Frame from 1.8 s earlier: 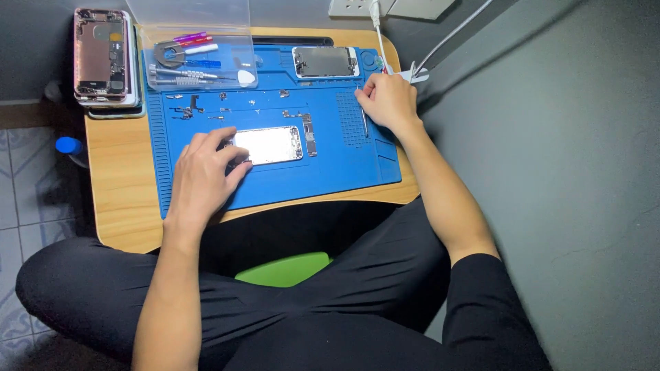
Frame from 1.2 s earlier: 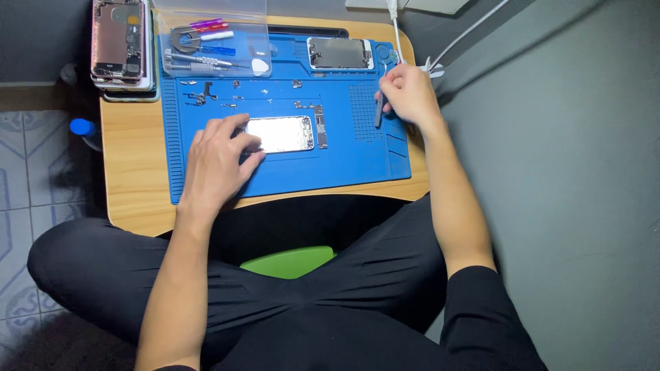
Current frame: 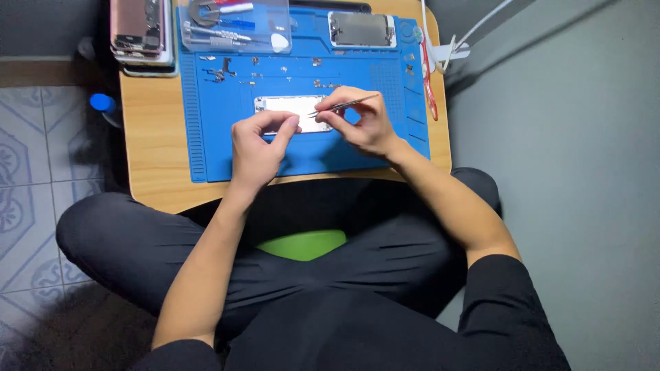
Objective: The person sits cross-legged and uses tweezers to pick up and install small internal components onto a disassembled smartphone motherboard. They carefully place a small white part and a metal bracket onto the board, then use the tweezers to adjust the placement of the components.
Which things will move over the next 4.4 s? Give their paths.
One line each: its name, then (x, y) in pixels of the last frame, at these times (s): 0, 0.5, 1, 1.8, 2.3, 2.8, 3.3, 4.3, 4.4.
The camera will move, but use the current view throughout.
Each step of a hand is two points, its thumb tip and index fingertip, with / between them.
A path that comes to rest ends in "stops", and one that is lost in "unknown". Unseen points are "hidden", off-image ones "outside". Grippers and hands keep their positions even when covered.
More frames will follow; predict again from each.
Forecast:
curved metal tweezers: (343, 105) (343, 25) (330, 35) (327, 34) (329, 35) (344, 118) (343, 126) (358, 124) (356, 127)
left hand: (295, 120)/(298, 122) (273, 115)/(271, 115) (279, 120)/(275, 121) (281, 122)/(277, 121) (284, 123)/(282, 120) (299, 126)/(299, 118) (306, 127)/(306, 124) stops
right hand: (316, 113)/(314, 110) (322, 31)/(322, 36) (312, 38)/(312, 44) (311, 38)/(313, 47) (311, 37)/(311, 44) (319, 117)/(317, 117) (317, 126)/(317, 127) (329, 119)/(329, 115) (328, 124)/(326, 122)

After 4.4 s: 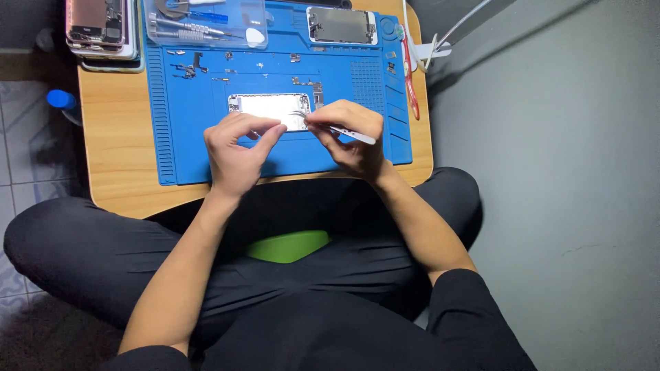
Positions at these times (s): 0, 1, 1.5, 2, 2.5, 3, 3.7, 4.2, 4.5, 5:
curved metal tweezers: (336, 128) (329, 141) (326, 139) (322, 132) (327, 126) (338, 117) (330, 140) stops
right hand: (307, 124)/(305, 122) (301, 132)/(297, 136) (299, 133)/(295, 137) (295, 129)/(296, 127) (300, 125)/(301, 121) (312, 118)/(311, 113) (303, 135)/(299, 131) stops

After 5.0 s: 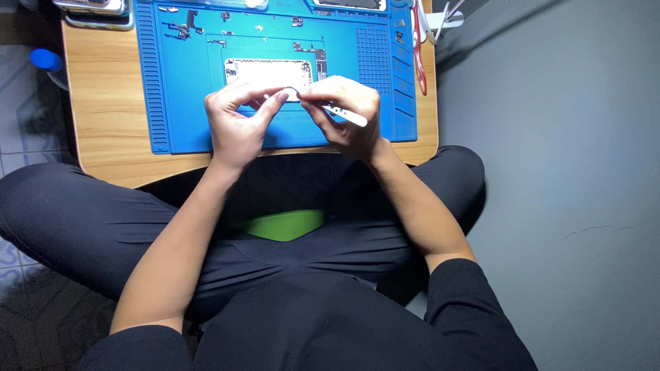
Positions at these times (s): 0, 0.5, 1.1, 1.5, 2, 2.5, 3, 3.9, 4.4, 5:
curved metal tweezers: (328, 106) (327, 100) (323, 88) (337, 77) (337, 82) (261, 122) (277, 115) (322, 95) (334, 90) (334, 94)
left hand: (282, 91)/(286, 81) (281, 91)/(283, 81) (253, 63)/(253, 62) (229, 54)/(229, 49) (222, 61)/(220, 59) (224, 67)/(222, 61) (244, 70)/(241, 68) (268, 79)/(271, 83) (279, 85)/(277, 90) (283, 92)/(278, 91)
right hand: (302, 98)/(298, 98) (299, 97)/(298, 95) (306, 83)/(303, 82) (317, 73)/(315, 71) (310, 81)/(306, 86) (241, 124)/(243, 121) (258, 115)/(258, 112) (297, 93)/(297, 89) (311, 84)/(307, 75) (309, 87)/(305, 79)

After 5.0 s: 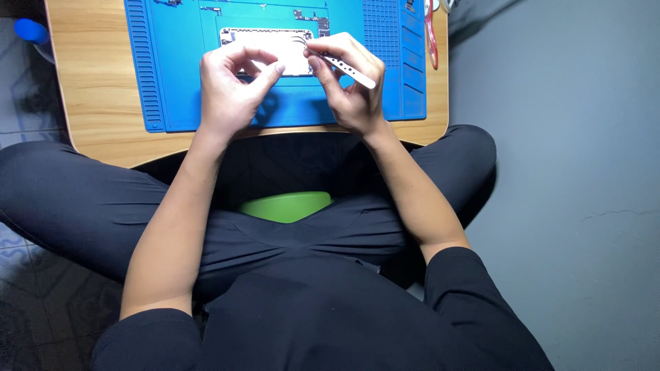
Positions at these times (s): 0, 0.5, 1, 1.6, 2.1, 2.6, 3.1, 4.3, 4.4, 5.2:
curved metal tweezers: (338, 64) (336, 67) (336, 66) (338, 73) (336, 74) (330, 77) (327, 80) (322, 69) (322, 69) (324, 57)
left hand: (283, 63)/(277, 62) (281, 58)/(276, 63) (283, 63)/(281, 61) (287, 64)/(284, 63) (284, 59)/(279, 58) (284, 59)/(280, 56) (284, 60)/(281, 58) (280, 58)/(281, 57) (279, 58)/(281, 57) (260, 70)/(248, 43)
right hand: (311, 57)/(307, 47) (309, 59)/(305, 50) (308, 60)/(305, 49) (308, 64)/(307, 61) (305, 66)/(305, 62) (300, 70)/(299, 65) (299, 71)/(298, 67) (294, 69)/(292, 63) (294, 69)/(292, 64) (302, 59)/(297, 53)

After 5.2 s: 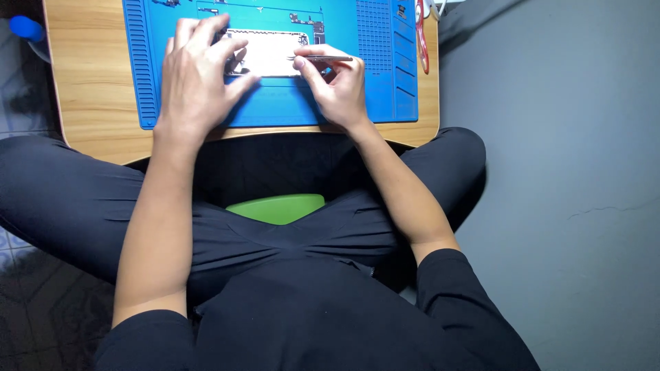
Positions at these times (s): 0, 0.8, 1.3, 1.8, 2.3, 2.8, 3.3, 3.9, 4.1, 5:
curved metal tweezers: (320, 59) (309, 65) (307, 68) (308, 68) (308, 66) (302, 66) (286, 64) stops
left hand: (256, 70)/(245, 44) (246, 78)/(241, 10) (255, 80)/(257, 35) (244, 77)/(257, 38) (249, 68)/(254, 25) (244, 68)/(252, 27) (237, 66)/(247, 35) stops
right hand: (298, 60)/(293, 54) (287, 70)/(284, 64) (286, 71)/(283, 65) (285, 72)/(284, 67) (286, 70)/(284, 66) (281, 68)/(279, 64) (267, 66)/(265, 62) stops

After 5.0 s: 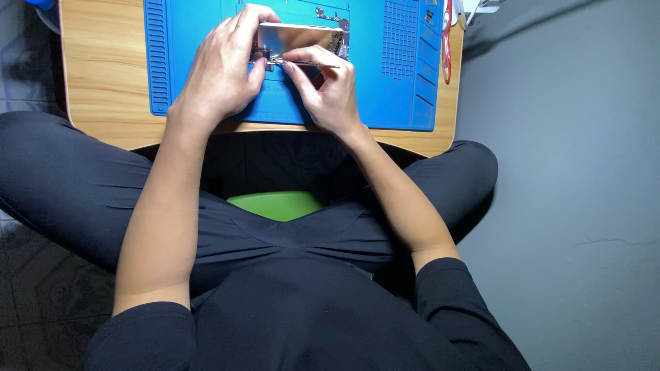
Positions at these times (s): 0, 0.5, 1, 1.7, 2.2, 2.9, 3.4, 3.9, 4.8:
curved metal tweezers: (306, 64) (307, 63) (306, 66) (308, 66) (307, 72) (297, 93) (308, 91) (316, 77) (308, 77)
right hand: (287, 62)/(285, 59) (287, 62)/(285, 59) (288, 64)/(286, 61) (289, 65)/(287, 61) (286, 73)/(285, 71) (279, 85)/(274, 77) (285, 82)/(281, 69) (294, 78)/(293, 72) (287, 78)/(286, 73)

